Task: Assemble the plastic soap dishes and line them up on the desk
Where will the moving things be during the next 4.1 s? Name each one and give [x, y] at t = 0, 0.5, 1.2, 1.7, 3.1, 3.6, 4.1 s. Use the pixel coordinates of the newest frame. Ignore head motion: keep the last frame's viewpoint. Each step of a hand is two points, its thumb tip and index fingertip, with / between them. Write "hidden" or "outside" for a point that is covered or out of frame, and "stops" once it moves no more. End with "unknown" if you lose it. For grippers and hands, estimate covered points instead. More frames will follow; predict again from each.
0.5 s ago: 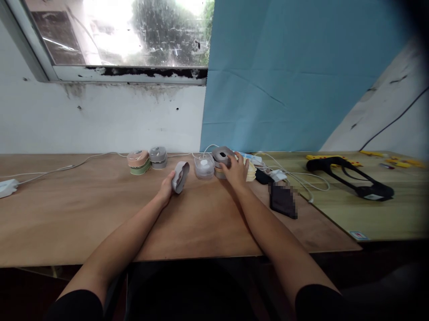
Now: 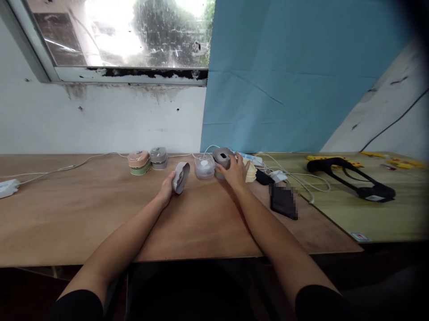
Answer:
gray soap dish shell: [181, 177] [181, 178] [180, 174] [225, 144] [224, 153] stops
pink soap dish shell: [138, 160] [138, 160] [138, 160] [138, 160] [138, 160] [141, 158] [151, 167]
clear plastic lid: [138, 156] [138, 156] [138, 156] [138, 156] [138, 156] [140, 154] [149, 162]
left hand: [174, 171]/[181, 174] [174, 171]/[182, 173] [170, 170]/[186, 171] [171, 170]/[182, 173] [162, 166]/[160, 164] [143, 163]/[134, 155] [151, 175]/[140, 164]
right hand: [221, 163]/[228, 155] [226, 162]/[227, 158] [189, 191]/[187, 183] [225, 161]/[227, 156] [187, 197]/[185, 198] [188, 196]/[187, 197] [191, 189]/[186, 182]

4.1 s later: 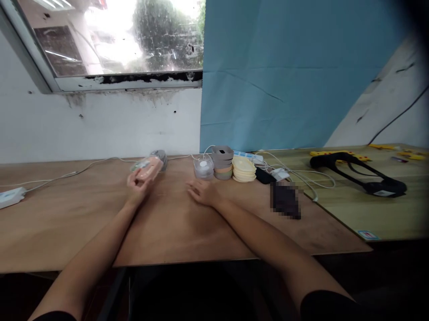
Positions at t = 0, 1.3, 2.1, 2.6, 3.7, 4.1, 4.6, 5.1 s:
pink soap dish shell: [149, 170] [185, 198] [185, 198] [185, 198] [186, 197] [179, 191] [180, 187] [181, 188]
clear plastic lid: [147, 166] [182, 186] [175, 179] [197, 159] [202, 162] stops
left hand: [150, 178]/[139, 168] [172, 206]/[173, 182] [162, 178]/[165, 185] [175, 186]/[176, 181] [183, 211]/[183, 187] [180, 201]/[176, 182] [175, 190]/[173, 182] [176, 192]/[174, 183]
right hand: [190, 190]/[185, 184] [191, 187]/[189, 178] [192, 188]/[184, 179] [203, 174]/[199, 171] [192, 192]/[189, 184] [188, 203]/[184, 183] [188, 204]/[186, 176] [194, 190]/[188, 182]

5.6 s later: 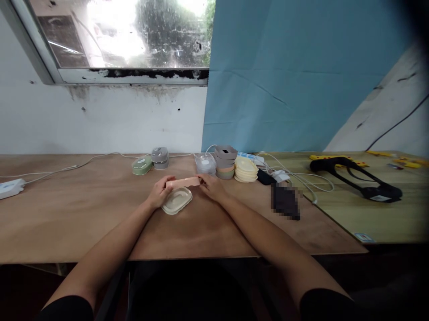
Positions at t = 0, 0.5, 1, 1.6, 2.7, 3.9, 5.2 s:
pink soap dish shell: [183, 183] [179, 184] [228, 140] [226, 144] stops
cream soap dish tray: [177, 202] [177, 202] [177, 202] [177, 202] [180, 201] [211, 164] [247, 163]
left hand: [173, 185]/[174, 178] [167, 176]/[167, 175] [175, 184]/[173, 176] [178, 190]/[177, 181] [182, 213]/[187, 186] [178, 190]/[175, 177] [177, 189]/[176, 179]
right hand: [199, 185]/[195, 177] [191, 198]/[189, 180] [226, 159]/[233, 156] [222, 149]/[231, 150] [186, 207]/[182, 192] [229, 163]/[226, 160] [261, 162]/[257, 166]

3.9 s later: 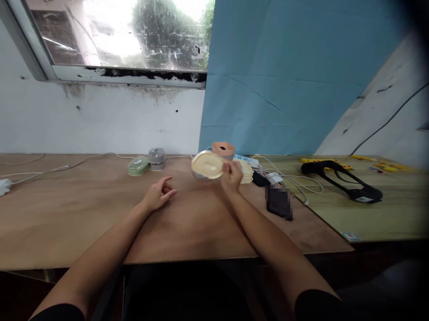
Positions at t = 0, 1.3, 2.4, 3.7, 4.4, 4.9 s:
cream soap dish tray: [208, 165] [242, 164] stops
green soap dish shell: [138, 167] [138, 167] [142, 166] [180, 193] stops
clear plastic lid: [137, 162] [137, 162] [140, 163] [180, 187] [173, 163] [190, 160]
left hand: [175, 191]/[172, 178] [174, 190]/[173, 180] [148, 172]/[141, 166] [178, 205]/[178, 181] [169, 176]/[175, 167] [179, 184]/[179, 177]
right hand: [226, 164]/[222, 161] [256, 164]/[251, 168] [202, 185]/[201, 178] [191, 198]/[189, 183] [186, 195]/[188, 176] [199, 173]/[194, 168]

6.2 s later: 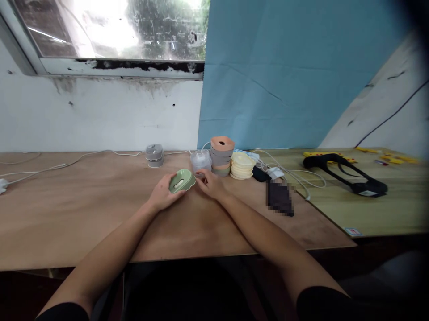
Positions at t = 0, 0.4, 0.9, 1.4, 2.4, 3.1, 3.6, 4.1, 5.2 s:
green soap dish shell: [182, 182] [182, 181] [180, 179] [170, 172] [175, 175] [177, 176] [168, 175] [214, 124] [221, 141]
cream soap dish tray: hidden [186, 198] [185, 192] [234, 144] [243, 156] stops
left hand: [184, 192]/[178, 175] [183, 190]/[179, 174] [180, 187]/[175, 170] [173, 182]/[165, 166] [178, 186]/[172, 170] [178, 187]/[173, 170] [163, 174]/[175, 170] [177, 184]/[172, 167] [180, 186]/[177, 170]
right hand: [198, 180]/[196, 174] [197, 184]/[193, 183] [192, 196]/[191, 191] [237, 160]/[237, 158] [255, 156]/[253, 167] [251, 158]/[251, 154] [184, 198]/[181, 187] [218, 140]/[220, 132] [206, 158]/[207, 158]

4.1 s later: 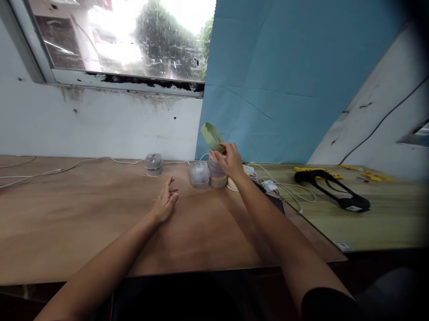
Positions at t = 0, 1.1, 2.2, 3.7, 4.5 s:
green soap dish shell: [212, 138] [218, 154] stops
gray soap dish shell: [153, 162] [153, 162] [160, 164] [183, 208] [183, 208]
clear plastic lid: [153, 158] [153, 158] [160, 161] [186, 188] [171, 184]
left hand: [176, 194]/[171, 177] [178, 196]/[176, 180] [162, 171]/[156, 162] [174, 209]/[170, 179] [159, 182]/[157, 174]
right hand: [216, 153]/[217, 146] [205, 169]/[206, 169] [182, 207]/[181, 203] [199, 185]/[194, 186] [190, 195]/[180, 191]

